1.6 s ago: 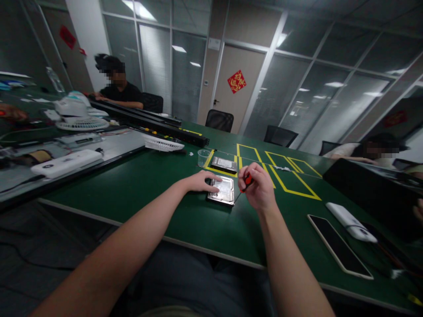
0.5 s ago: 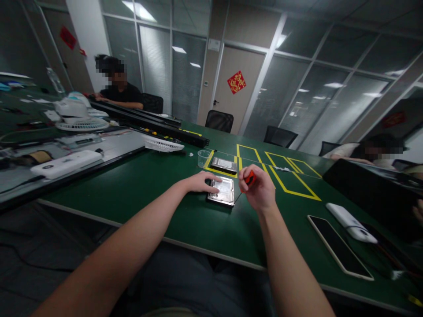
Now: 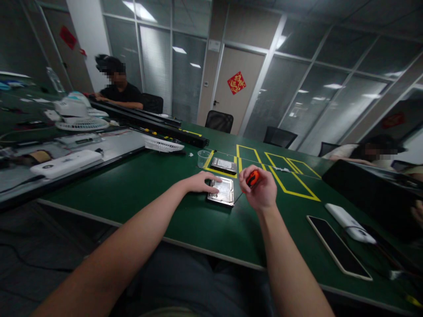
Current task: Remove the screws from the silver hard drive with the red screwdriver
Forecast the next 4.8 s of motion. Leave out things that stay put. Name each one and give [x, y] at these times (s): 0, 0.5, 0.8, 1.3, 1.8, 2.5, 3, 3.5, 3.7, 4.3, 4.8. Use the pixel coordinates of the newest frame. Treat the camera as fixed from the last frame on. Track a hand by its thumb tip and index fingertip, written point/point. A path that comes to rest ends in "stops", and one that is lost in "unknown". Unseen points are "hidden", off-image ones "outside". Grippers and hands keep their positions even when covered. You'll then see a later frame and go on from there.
right hand: [258, 167]/[249, 177] [250, 169]/[251, 175] [256, 168]/[249, 178] [257, 167]/[248, 177] [249, 169]/[251, 174] [250, 169]/[250, 175] [248, 171]/[250, 177] [256, 168]/[248, 177] [252, 170]/[249, 177] [255, 167]/[248, 178] [255, 166]/[246, 173]

